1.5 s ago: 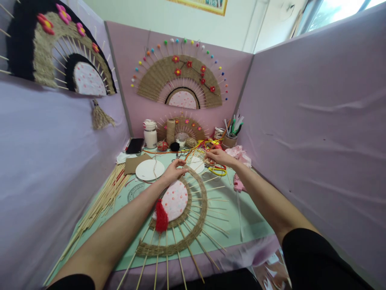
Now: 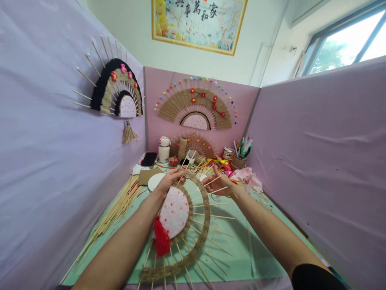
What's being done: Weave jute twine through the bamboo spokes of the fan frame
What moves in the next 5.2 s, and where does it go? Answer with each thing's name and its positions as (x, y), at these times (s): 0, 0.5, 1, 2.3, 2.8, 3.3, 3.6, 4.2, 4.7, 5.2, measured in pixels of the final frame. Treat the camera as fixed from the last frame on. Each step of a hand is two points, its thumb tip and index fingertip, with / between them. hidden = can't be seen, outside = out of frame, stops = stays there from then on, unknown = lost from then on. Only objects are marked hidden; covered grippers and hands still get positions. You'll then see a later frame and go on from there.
bamboo-spoke fan frame with pink center and red tassel: (184, 221) (183, 220) (182, 219) (183, 216) (186, 218) (185, 213) (186, 210) (183, 216) stops
strand of jute twine: (204, 182) (203, 179) (204, 175) (206, 173) (209, 161) (208, 168) (204, 180) (200, 185) (200, 187) (202, 192)
left hand: (185, 172)/(187, 166) (183, 170)/(179, 166) (181, 169)/(185, 166) (173, 169)/(177, 163) (178, 171)/(182, 166) (172, 167)/(176, 160) (170, 169)/(176, 161) (171, 168)/(182, 169) (176, 184)/(183, 186) (172, 188)/(181, 185)
right hand: (212, 165)/(203, 182) (213, 165)/(204, 179) (216, 162)/(205, 175) (216, 161)/(207, 173) (218, 151)/(212, 159) (223, 157)/(210, 168) (220, 163)/(205, 180) (216, 169)/(201, 186) (209, 177)/(201, 187) (208, 187)/(202, 190)

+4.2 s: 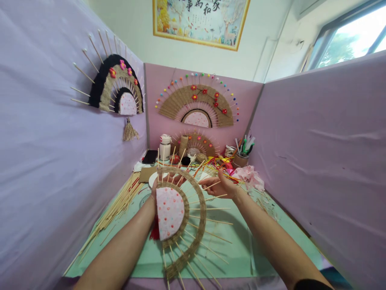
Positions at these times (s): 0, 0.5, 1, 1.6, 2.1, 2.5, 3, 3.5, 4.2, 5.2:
bamboo-spoke fan frame with pink center and red tassel: (183, 213) (183, 211) (185, 212) (185, 206) (182, 208) (182, 207) (180, 204) (178, 195) stops
strand of jute twine: (201, 183) (200, 186) (201, 191) (199, 182) (201, 179) (211, 167) (211, 168) (203, 180) (216, 173) (221, 165)
left hand: (171, 166)/(182, 167) (176, 182)/(183, 184) (172, 186)/(181, 183) (170, 183)/(179, 175) (163, 180)/(172, 173) (165, 177)/(175, 175) (162, 174)/(171, 173) (157, 170)/(170, 169) (155, 169)/(163, 166) (156, 168)/(165, 167)
right hand: (217, 167)/(202, 183) (209, 175)/(201, 185) (208, 185)/(202, 188) (209, 172)/(201, 181) (208, 174)/(201, 178) (218, 160)/(211, 167) (223, 159)/(212, 168) (219, 164)/(203, 178) (216, 174)/(215, 174) (222, 165)/(221, 168)

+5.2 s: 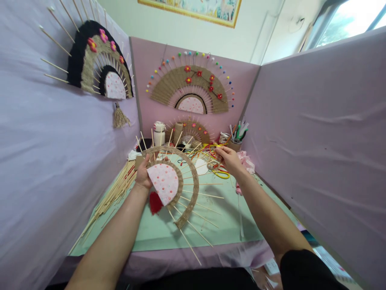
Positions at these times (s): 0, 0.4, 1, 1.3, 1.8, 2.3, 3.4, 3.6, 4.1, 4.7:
bamboo-spoke fan frame with pink center and red tassel: (174, 179) (172, 174) (168, 163) (167, 164) (167, 165) (171, 165) (187, 160) (179, 159) (178, 161) (187, 172)
strand of jute twine: (215, 149) (210, 155) (204, 167) (201, 172) (201, 172) (201, 172) hidden hidden (205, 173) (218, 168)
left hand: (150, 155)/(160, 154) (145, 154)/(156, 151) (138, 155)/(148, 151) (138, 155)/(147, 150) (139, 156)/(148, 152) (142, 155)/(152, 151) (184, 169)/(188, 170) (176, 166)/(177, 161) (171, 167)/(176, 160) (178, 173)/(183, 170)
right hand: (216, 149)/(215, 152) (218, 148)/(209, 154) (187, 188)/(186, 168) (187, 195)/(184, 176) (198, 177)/(188, 176) (183, 182)/(180, 181) (186, 183)/(185, 179) (181, 189)/(181, 179) (203, 182)/(203, 173) (214, 174)/(211, 168)

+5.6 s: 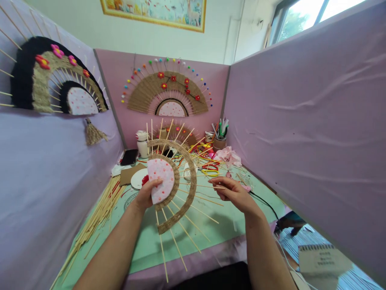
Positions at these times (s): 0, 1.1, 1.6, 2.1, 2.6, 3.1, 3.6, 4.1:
bamboo-spoke fan frame with pink center and red tassel: (172, 178) (167, 172) (167, 172) (165, 170) (159, 167) (159, 167) (162, 166) (159, 165)
strand of jute twine: (209, 182) (209, 179) (196, 183) (207, 185) (211, 183) (188, 188) (189, 184) (187, 187)
left hand: (163, 181)/(167, 174) (159, 176)/(163, 170) (159, 175)/(162, 169) (157, 175)/(159, 170) (153, 172)/(154, 165) (153, 171)/(154, 164) (164, 178)/(167, 165) (163, 181)/(169, 168)
right hand: (215, 187)/(209, 181) (210, 182)/(204, 175) (203, 190)/(194, 183) (213, 191)/(207, 187) (219, 186)/(213, 184) (192, 193)/(186, 190) (191, 191)/(186, 185) (189, 194)/(183, 188)

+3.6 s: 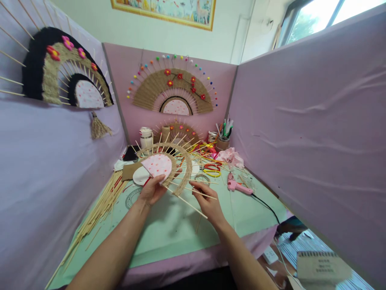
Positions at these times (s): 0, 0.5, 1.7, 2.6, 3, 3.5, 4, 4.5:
bamboo-spoke fan frame with pink center and red tassel: (165, 163) (162, 162) (154, 158) (159, 163) (159, 163) (154, 160) (151, 158) (148, 158)
strand of jute twine: (192, 183) (190, 186) (205, 188) (190, 193) (189, 192) (189, 195) (204, 192) (204, 191)
left hand: (167, 175)/(171, 162) (166, 178)/(173, 165) (161, 173)/(163, 159) (173, 183)/(179, 169) (170, 181)/(181, 174) (165, 185)/(180, 174) (164, 184)/(176, 170) (166, 181)/(177, 169)
right hand: (193, 190)/(189, 183) (191, 192)/(186, 186) (209, 191)/(205, 189) (188, 199)/(183, 196) (188, 199)/(182, 194) (189, 203)/(183, 198) (208, 201)/(203, 197) (209, 197)/(203, 193)

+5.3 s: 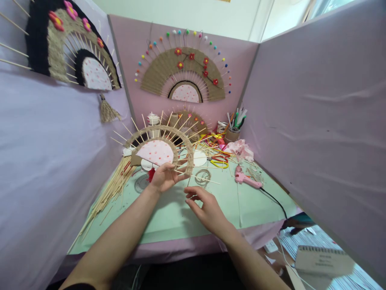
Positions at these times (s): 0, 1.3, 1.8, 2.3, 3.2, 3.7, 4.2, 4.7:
bamboo-spoke fan frame with pink center and red tassel: (161, 148) (169, 156) (162, 152) (161, 150) (162, 148) (165, 150) (164, 149) (160, 149)
strand of jute twine: (188, 187) hidden (236, 122) (230, 119) (189, 184) (195, 176) (205, 174) (196, 181)
left hand: (175, 166)/(186, 160) (158, 179)/(178, 163) (151, 173)/(171, 154) (151, 171)/(170, 152) (165, 167)/(178, 160) (170, 170)/(182, 168) (171, 170)/(185, 169) (169, 167)/(182, 163)

